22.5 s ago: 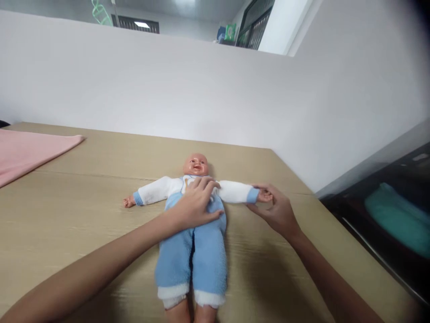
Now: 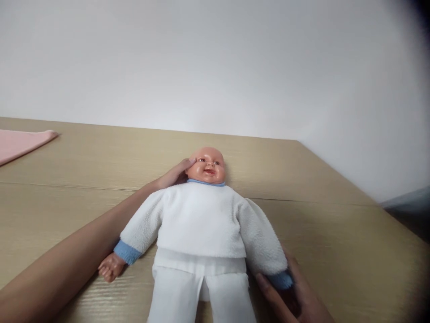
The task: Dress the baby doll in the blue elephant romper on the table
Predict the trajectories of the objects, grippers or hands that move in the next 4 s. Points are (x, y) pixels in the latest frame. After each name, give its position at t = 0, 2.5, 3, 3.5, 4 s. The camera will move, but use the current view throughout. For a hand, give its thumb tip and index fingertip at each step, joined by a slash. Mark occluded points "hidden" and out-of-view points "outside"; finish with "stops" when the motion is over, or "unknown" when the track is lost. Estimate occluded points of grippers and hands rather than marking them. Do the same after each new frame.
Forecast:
left hand: (196, 157)/(210, 163) outside unknown

